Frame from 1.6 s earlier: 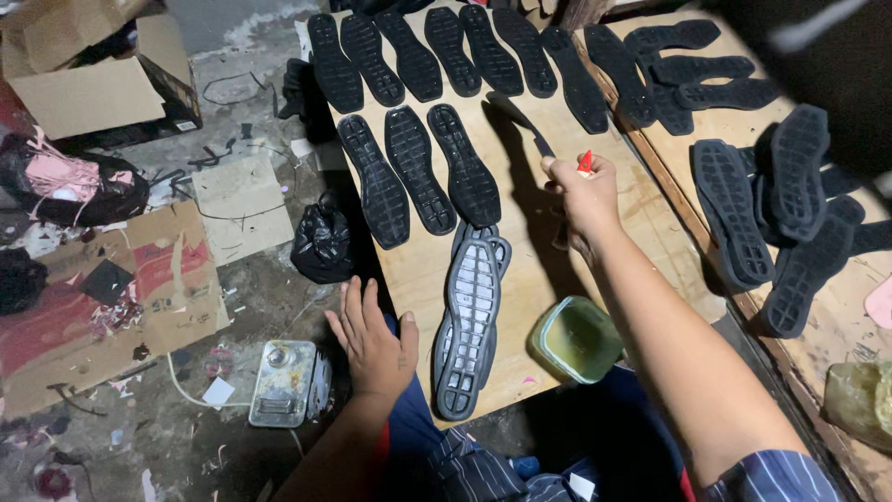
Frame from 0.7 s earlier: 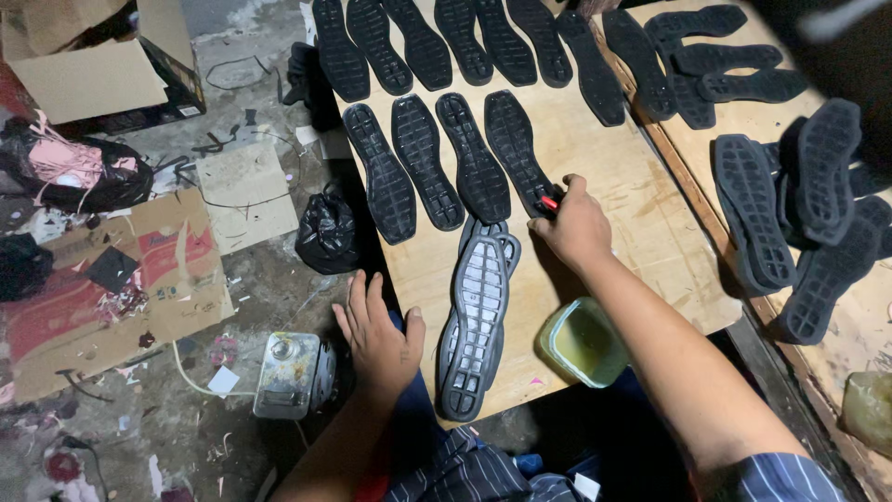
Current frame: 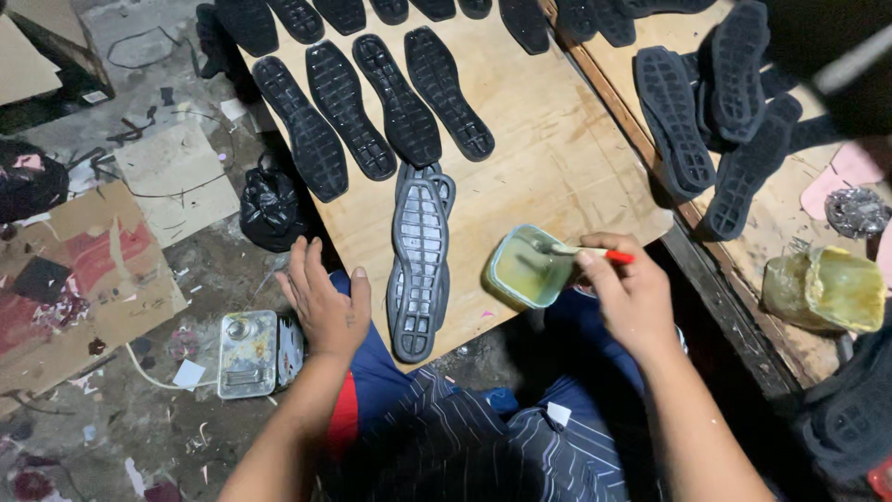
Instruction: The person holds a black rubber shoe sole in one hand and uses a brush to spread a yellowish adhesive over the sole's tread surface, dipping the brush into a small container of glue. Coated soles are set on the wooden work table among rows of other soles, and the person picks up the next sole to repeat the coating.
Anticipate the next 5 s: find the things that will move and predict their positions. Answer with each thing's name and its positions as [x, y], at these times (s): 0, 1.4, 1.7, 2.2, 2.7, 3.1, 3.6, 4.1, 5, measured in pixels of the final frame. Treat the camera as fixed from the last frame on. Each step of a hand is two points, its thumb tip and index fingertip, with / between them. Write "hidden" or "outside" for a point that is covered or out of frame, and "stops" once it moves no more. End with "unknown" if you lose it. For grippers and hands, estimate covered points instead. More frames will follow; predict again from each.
black rubber shoe sole: [420, 268] [288, 378] [370, 384] [450, 373] [449, 371] [451, 372] [440, 364] [433, 358] [439, 362]
red-tipped cream glue brush: [578, 252] [601, 287] [602, 303] [591, 288] [548, 339] [571, 311] [594, 304] [572, 319] [592, 288]
left hand: [361, 273]/[316, 242] [239, 381]/[202, 323] [321, 314]/[380, 295] [436, 350]/[467, 276] [439, 354]/[469, 278] [442, 367]/[470, 291] [419, 355]/[456, 283] [406, 345]/[456, 283] [419, 339]/[464, 294]
right hand: [585, 256]/[583, 245] [603, 287]/[599, 280] [627, 287]/[610, 289] [585, 293]/[582, 272] [533, 341]/[537, 318] [549, 316]/[555, 294] [570, 305]/[576, 293] [553, 328]/[560, 310] [571, 295]/[574, 276]

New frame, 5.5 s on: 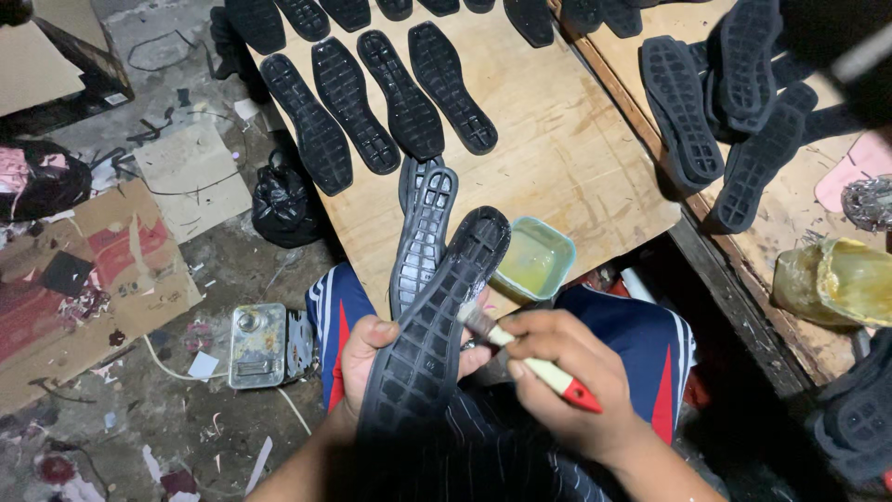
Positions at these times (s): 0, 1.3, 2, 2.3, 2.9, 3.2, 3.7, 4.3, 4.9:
black rubber shoe sole: [429, 328] [416, 312] [426, 299] [460, 306] [466, 295] [454, 263] [461, 232] [489, 242] [477, 243]
red-tipped cream glue brush: [530, 358] [571, 262] [593, 309] [567, 310] [568, 322] [565, 380] [555, 355] [543, 375] [564, 404]
left hand: [389, 325]/[472, 297] [373, 310]/[440, 263] [382, 305]/[453, 254] [417, 312]/[487, 287] [422, 300]/[494, 249] [408, 274]/[462, 202] [413, 251]/[460, 175] [444, 234]/[497, 178] [435, 226]/[493, 193]
right hand: [515, 367]/[515, 349] [556, 267]/[565, 253] [584, 300]/[571, 296] [554, 323]/[554, 305] [544, 339]/[547, 320] [530, 390]/[531, 366] [530, 365]/[533, 339] [527, 391]/[523, 364] [544, 416]/[533, 401]

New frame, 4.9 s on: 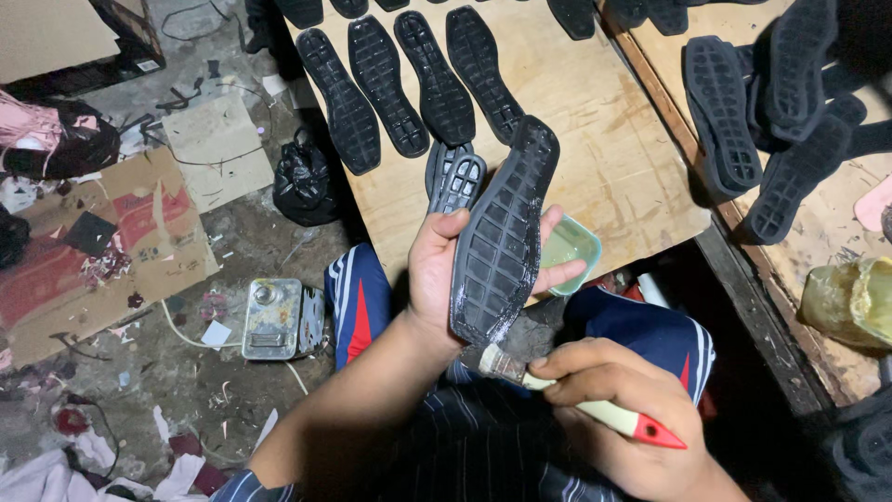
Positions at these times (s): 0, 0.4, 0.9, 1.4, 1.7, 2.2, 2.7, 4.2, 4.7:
black rubber shoe sole: [505, 233] [470, 228] [438, 263] [472, 271] [514, 273] [498, 267] [512, 298] [489, 259] [482, 236]
red-tipped cream glue brush: [581, 400] [661, 338] [581, 262] [642, 303] [601, 295] [552, 393] [626, 267] [521, 401] [538, 369]
left hand: [463, 212]/[525, 183] [407, 228]/[482, 171] [390, 240]/[453, 207] [434, 241]/[475, 205] [480, 249]/[510, 204] [468, 235]/[489, 192] [481, 263]/[525, 226] [446, 217]/[503, 191] [419, 187]/[507, 179]
right hand: [560, 411]/[551, 395] [628, 334]/[626, 313] [564, 265]/[574, 254] [636, 296]/[627, 292] [587, 302]/[599, 283] [528, 392]/[542, 374] [606, 274]/[621, 259] [501, 415]/[504, 393] [511, 396]/[517, 370]

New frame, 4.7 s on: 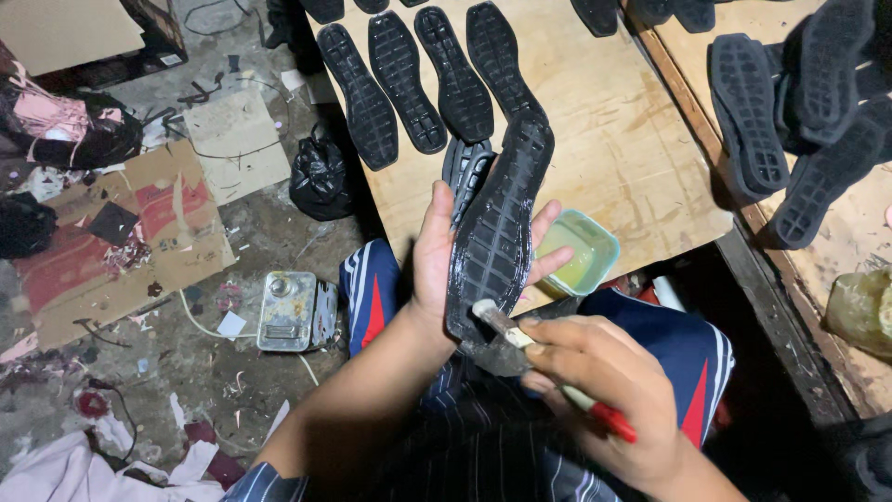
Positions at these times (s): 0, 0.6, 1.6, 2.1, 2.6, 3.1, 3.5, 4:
black rubber shoe sole: [499, 234] [481, 257] [460, 302] [469, 325] [472, 338] [460, 335] [455, 332] [464, 307]
red-tipped cream glue brush: [553, 370] [559, 372] [675, 281] [646, 268] [617, 304] [674, 268] [692, 286] [619, 303]
left hand: [436, 184]/[526, 177] [409, 211]/[500, 192] [398, 258]/[486, 238] [423, 278]/[510, 263] [433, 297]/[512, 285] [415, 292]/[497, 279] [406, 284]/[490, 271] [409, 254]/[512, 269]
right hand: [525, 395]/[533, 369] [532, 385]/[540, 360] [655, 283]/[657, 264] [597, 279]/[607, 261] [579, 299]/[592, 284] [633, 262]/[641, 255] [646, 272]/[660, 260] [588, 304]/[597, 283]

